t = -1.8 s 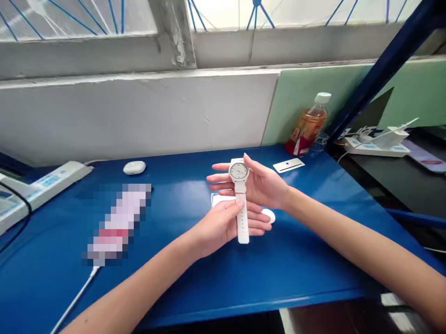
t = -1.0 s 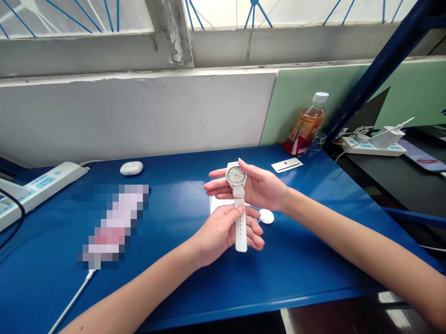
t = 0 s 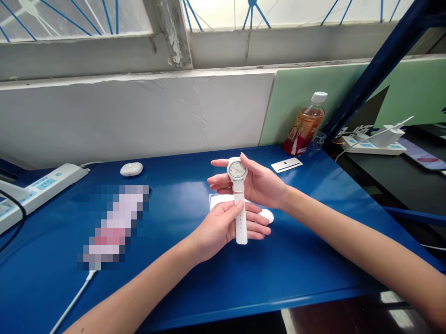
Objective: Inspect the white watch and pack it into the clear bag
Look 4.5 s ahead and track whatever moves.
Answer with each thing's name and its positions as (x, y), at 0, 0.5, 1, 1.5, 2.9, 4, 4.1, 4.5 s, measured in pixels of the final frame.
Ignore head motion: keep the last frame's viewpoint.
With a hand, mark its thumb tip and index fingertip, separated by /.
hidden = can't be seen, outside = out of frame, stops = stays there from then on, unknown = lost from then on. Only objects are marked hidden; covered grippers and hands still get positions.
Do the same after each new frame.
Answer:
left hand: (250, 198)/(263, 212) (252, 201)/(268, 216) (248, 199)/(264, 211) (248, 196)/(257, 209) (253, 205)/(269, 212) (251, 202)/(264, 205) (251, 201)/(262, 204) (239, 191)/(258, 201)
right hand: (238, 153)/(213, 164) (232, 165)/(215, 173) (243, 154)/(213, 171) (241, 154)/(219, 169) (235, 168)/(216, 165) (236, 165)/(219, 167) (239, 161)/(218, 167) (248, 147)/(230, 155)

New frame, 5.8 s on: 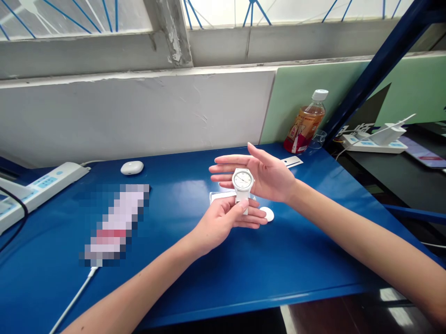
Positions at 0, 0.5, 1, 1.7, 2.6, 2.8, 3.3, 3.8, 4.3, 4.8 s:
white wristwatch: (242, 186) (242, 187) (242, 187) (230, 181) (248, 194) (248, 195) (268, 192) (253, 195) (254, 194) (252, 197)
clear bag with white card and round tag: (230, 202) (230, 202) (230, 202) (230, 202) (230, 202) (230, 202) (239, 204) stops
left hand: (253, 199)/(263, 206) (253, 200)/(262, 205) (250, 195)/(262, 205) (232, 194)/(236, 193) (235, 201)/(244, 187) (236, 202)/(245, 185) (245, 220)/(246, 193) (241, 210)/(242, 189) stops
right hand: (245, 144)/(218, 163) (249, 138)/(218, 161) (247, 139)/(220, 162) (261, 132)/(239, 138) (255, 196)/(249, 190) (255, 197)/(250, 192) (275, 183)/(270, 186) (262, 189)/(260, 190) (260, 191)/(259, 191) (264, 197)/(256, 189)

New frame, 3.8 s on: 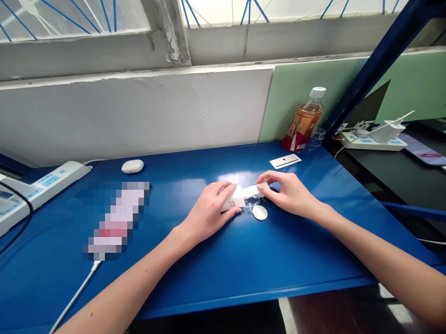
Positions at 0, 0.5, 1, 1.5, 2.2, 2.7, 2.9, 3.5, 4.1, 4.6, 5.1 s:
white wristwatch: (251, 192) (252, 191) (250, 194) (248, 195) (242, 195) (240, 197) (240, 197) hidden hidden hidden (237, 182)
clear bag with white card and round tag: (236, 199) (237, 198) (236, 199) (236, 199) (237, 199) (239, 199) (239, 199) (239, 199) (238, 199) (239, 199) (234, 187)
left hand: (238, 208)/(240, 187) (239, 208)/(241, 189) (239, 210)/(240, 189) (240, 211)/(241, 190) (241, 209)/(243, 191) (240, 211)/(242, 191) (239, 210)/(242, 190) (240, 210)/(236, 187) (240, 210)/(237, 188) (242, 210)/(240, 187) (221, 191)/(238, 185)
right hand: (260, 186)/(258, 188) (258, 188)/(257, 189) (262, 195)/(254, 186) (262, 198)/(254, 197) (259, 197)/(253, 202) (265, 194)/(251, 190) (266, 190)/(261, 195) (253, 206)/(241, 195) (249, 210)/(242, 197) (263, 187)/(244, 180) (245, 178)/(244, 177)

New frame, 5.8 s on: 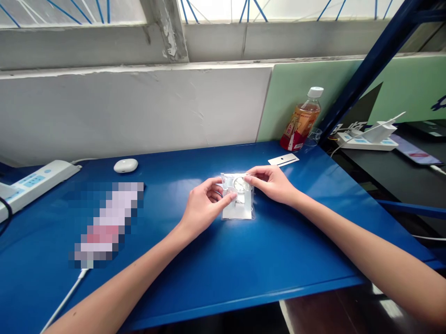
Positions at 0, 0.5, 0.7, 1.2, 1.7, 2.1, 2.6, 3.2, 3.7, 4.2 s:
left hand: (237, 194)/(226, 182) (221, 186)/(223, 187) (219, 193)/(222, 193) (235, 205)/(230, 177) (237, 224)/(233, 181) (234, 229)/(230, 179) (235, 227)/(228, 181) (234, 226)/(225, 181) (231, 223)/(220, 179) (230, 221)/(221, 179)
right hand: (244, 179)/(244, 183) (247, 181)/(244, 181) (245, 184)/(243, 183) (246, 217)/(239, 180) (250, 217)/(239, 181) (252, 222)/(242, 177) (253, 221)/(243, 176) (252, 223)/(242, 176) (250, 220)/(241, 176) (249, 218)/(239, 175)

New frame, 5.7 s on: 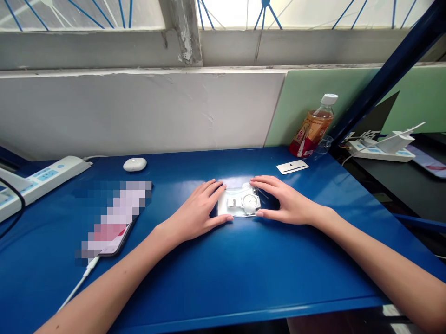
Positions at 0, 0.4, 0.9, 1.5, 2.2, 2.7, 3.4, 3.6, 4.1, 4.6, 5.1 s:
white wristwatch: (246, 201) (246, 201) (246, 200) (244, 198) (245, 196) (248, 192) hidden hidden hidden hidden hidden
clear bag with white card and round tag: (240, 201) (239, 201) (240, 200) (240, 200) (240, 199) (247, 195) (242, 199) stops
left hand: (233, 219)/(228, 187) (232, 221)/(226, 186) (231, 219)/(224, 185) (232, 218)/(225, 187) (231, 215)/(232, 191) (225, 202)/(239, 194) (230, 211)/(233, 180) (231, 214)/(235, 186) stops
right hand: (257, 215)/(248, 185) (258, 215)/(248, 184) (257, 214)/(250, 182) (257, 212)/(250, 183) (258, 209)/(251, 183) (266, 196)/(253, 192) (258, 192)/(257, 185) (261, 196)/(254, 180) (259, 212)/(250, 186) stops

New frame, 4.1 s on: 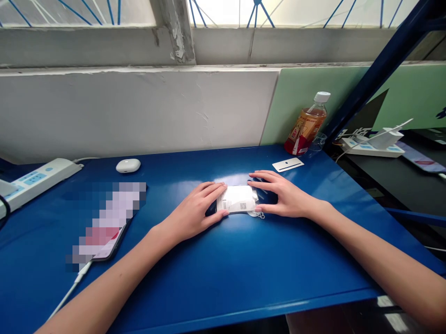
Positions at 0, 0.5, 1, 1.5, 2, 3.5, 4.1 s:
left hand: (227, 212)/(230, 187) (227, 212)/(228, 189) (227, 212)/(229, 188) (227, 212)/(229, 188) (227, 218)/(220, 184) (227, 220)/(221, 185) (230, 215)/(225, 181)

